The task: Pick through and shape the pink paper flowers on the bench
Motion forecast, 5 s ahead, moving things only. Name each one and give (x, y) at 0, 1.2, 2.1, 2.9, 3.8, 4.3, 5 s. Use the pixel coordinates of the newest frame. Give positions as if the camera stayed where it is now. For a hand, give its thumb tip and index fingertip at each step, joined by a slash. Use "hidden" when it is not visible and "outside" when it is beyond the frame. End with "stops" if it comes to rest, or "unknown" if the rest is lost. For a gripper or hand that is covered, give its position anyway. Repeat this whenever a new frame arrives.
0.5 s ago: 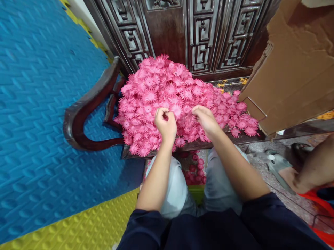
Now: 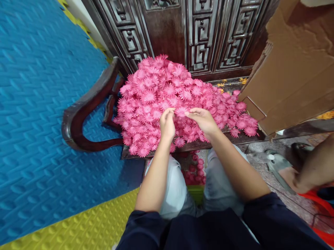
pink paper flower stack: (181, 112) (186, 113) (183, 117) (190, 112) (188, 112) stops
left hand: (172, 111)/(175, 113) (187, 114)/(182, 119) (188, 118)/(176, 123) (169, 108)/(162, 105) (188, 112)/(186, 111) (186, 111)/(184, 113) (189, 114)/(186, 114)
right hand: (184, 114)/(187, 114) (186, 110)/(185, 112) (181, 119)/(185, 124) (190, 107)/(192, 109) (187, 110)/(188, 109) (186, 109)/(186, 113) (186, 110)/(187, 112)

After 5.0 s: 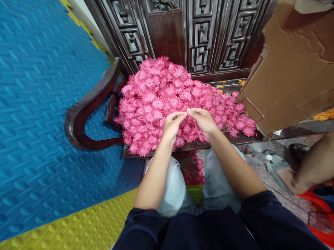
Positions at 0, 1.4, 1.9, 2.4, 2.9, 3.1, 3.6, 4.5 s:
pink paper flower stack: (187, 113) (194, 109) (183, 108) (182, 110) (183, 110) (184, 111) (181, 111) (186, 111)
left hand: (188, 114)/(186, 114) (164, 105)/(162, 112) (181, 113)/(174, 111) (181, 113)/(180, 112) (183, 111)/(181, 112) (183, 111)/(182, 113) (178, 108)/(178, 112) (184, 113)/(186, 112)
right hand: (186, 110)/(186, 112) (196, 103)/(197, 108) (201, 93)/(201, 90) (182, 112)/(185, 107) (183, 112)/(188, 110) (183, 112)/(188, 111) (184, 110)/(187, 111) (185, 110)/(185, 114)

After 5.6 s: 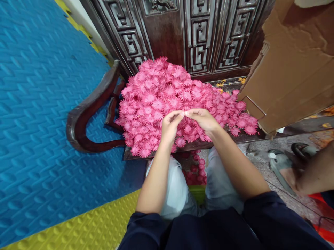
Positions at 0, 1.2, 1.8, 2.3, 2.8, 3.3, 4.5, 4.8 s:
left hand: (186, 113)/(184, 113) (143, 112)/(143, 111) (172, 107)/(179, 112) (157, 108)/(159, 111) (200, 121)/(199, 120) (174, 113)/(175, 116) (180, 111)/(178, 114) (179, 111)/(178, 114)
right hand: (183, 115)/(184, 115) (190, 109)/(190, 110) (186, 113)/(187, 113) (189, 109)/(190, 109) (191, 106)/(192, 109) (183, 114)/(186, 117) (179, 119)/(179, 116) (181, 116)/(179, 115)

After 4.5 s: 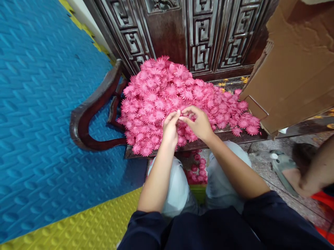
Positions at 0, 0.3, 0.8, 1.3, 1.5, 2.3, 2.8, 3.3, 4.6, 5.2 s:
pink paper flower stack: (181, 113) (180, 112) (184, 110) (185, 111) (184, 111) (184, 112) (184, 111) (183, 112) (173, 108) (178, 109)
left hand: (181, 110)/(179, 114) (180, 110)/(179, 113) (184, 112)/(180, 111) (186, 113)/(181, 110) (184, 112)/(180, 111) (183, 112)/(179, 112) (183, 111)/(179, 111) (182, 110)/(178, 111) (169, 111)/(164, 109) (176, 112)/(172, 110)
right hand: (180, 118)/(181, 115) (182, 116)/(181, 115) (184, 114)/(186, 111) (185, 114)/(185, 111) (185, 114)/(184, 111) (186, 114)/(185, 112) (186, 112)/(184, 111) (186, 112)/(184, 111) (196, 105)/(194, 106) (186, 111)/(185, 109)

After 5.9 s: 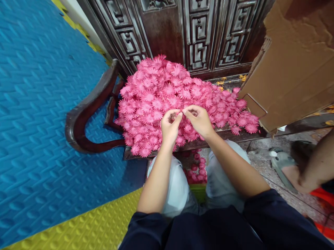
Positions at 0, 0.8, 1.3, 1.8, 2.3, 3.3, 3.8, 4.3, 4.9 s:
pink paper flower stack: (182, 111) (174, 111) (164, 112) (176, 112) (175, 113) (179, 115) (178, 113) (181, 112) (181, 112)
pink paper flower: hidden (186, 108) (204, 99) hidden hidden hidden hidden hidden hidden
left hand: (182, 113)/(180, 111) (168, 113)/(169, 114) (156, 113)/(156, 114) (172, 114)/(172, 114) (176, 113)/(175, 113) (174, 113)/(174, 114) (177, 112)/(173, 114) (181, 113)/(179, 113) (177, 116)/(178, 118)
right hand: (184, 110)/(183, 113) (191, 108)/(191, 111) (208, 95)/(208, 99) (177, 113)/(178, 116) (176, 115)/(178, 114) (180, 115)/(180, 118) (179, 116)/(180, 117) (180, 111)/(182, 114) (179, 114)/(183, 115)

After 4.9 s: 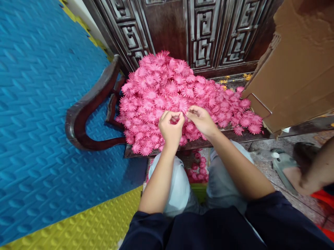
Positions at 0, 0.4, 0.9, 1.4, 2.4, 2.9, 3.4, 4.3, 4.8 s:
left hand: (180, 115)/(181, 117) (181, 115)/(181, 119) (180, 111)/(177, 114) (136, 71)/(134, 72) (216, 127)/(219, 122) (216, 122)/(218, 118) (214, 118)/(214, 114) (217, 130)/(219, 121) (217, 129)/(218, 121)
right hand: (182, 113)/(187, 114) (185, 110)/(188, 109) (184, 112)/(184, 113) (204, 120)/(203, 121) (238, 105)/(246, 105) (255, 94)/(249, 97) (213, 117)/(211, 117) (239, 97)/(239, 96) (240, 98)/(239, 97)

